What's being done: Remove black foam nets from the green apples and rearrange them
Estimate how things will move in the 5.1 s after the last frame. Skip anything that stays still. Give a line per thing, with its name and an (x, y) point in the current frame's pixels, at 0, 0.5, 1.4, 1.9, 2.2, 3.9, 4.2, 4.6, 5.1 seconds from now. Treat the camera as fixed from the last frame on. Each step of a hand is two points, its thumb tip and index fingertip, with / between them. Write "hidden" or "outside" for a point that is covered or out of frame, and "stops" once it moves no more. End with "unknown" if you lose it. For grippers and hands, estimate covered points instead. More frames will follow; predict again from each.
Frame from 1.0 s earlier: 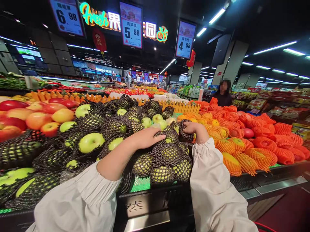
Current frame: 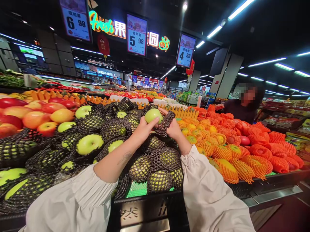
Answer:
green apple: (153, 117) (148, 113) (153, 119) (152, 118) (154, 120) (160, 124) (155, 119) (156, 121) (159, 122)
black foam net: (165, 123) (165, 122) (163, 122) (153, 119) (155, 121) (160, 126) (155, 120) (155, 122) (159, 123)
left hand: (159, 117)/(153, 117) (155, 112)/(147, 112) (162, 118)/(155, 120) (146, 108)/(151, 112) (150, 110)/(155, 115) unknown
right hand: (153, 128)/(155, 108) (152, 128)/(155, 110) (154, 128)/(153, 116) (159, 119)/(163, 113) (161, 121)/(162, 115) (159, 122)/(159, 117) (171, 112)/(164, 114) (157, 128)/(160, 118) (166, 117)/(163, 118)

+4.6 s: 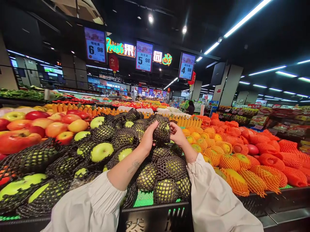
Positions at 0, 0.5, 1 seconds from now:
right hand: (163, 137)/(165, 127) (171, 126)/(168, 127) (177, 121)/(167, 122)

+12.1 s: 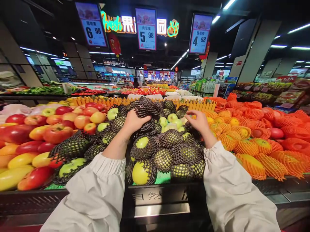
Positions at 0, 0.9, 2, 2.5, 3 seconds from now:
bunch of black foam nets: (145, 111) (157, 118) (160, 123) (156, 124) (153, 124)
left hand: (151, 117)/(150, 113) (157, 126)/(159, 118) (161, 128)/(158, 124) stops
right hand: (185, 116)/(185, 115) (169, 122)/(166, 114) unknown

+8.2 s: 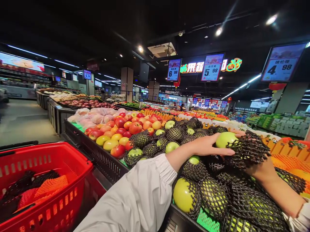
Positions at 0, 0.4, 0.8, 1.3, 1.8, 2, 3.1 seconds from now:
black foam net: hidden (236, 140) (226, 134) (228, 139) (222, 138) (226, 142) (235, 162)
green apple: (228, 143) (219, 133) (217, 131) (226, 139) (221, 137) (226, 142) (235, 162)
left hand: (236, 154)/(230, 140) (225, 136)/(222, 131) (222, 133)/(220, 127) (228, 144)/(228, 134) (227, 143)/(222, 131) (229, 152)/(225, 135) (224, 160)/(226, 152)

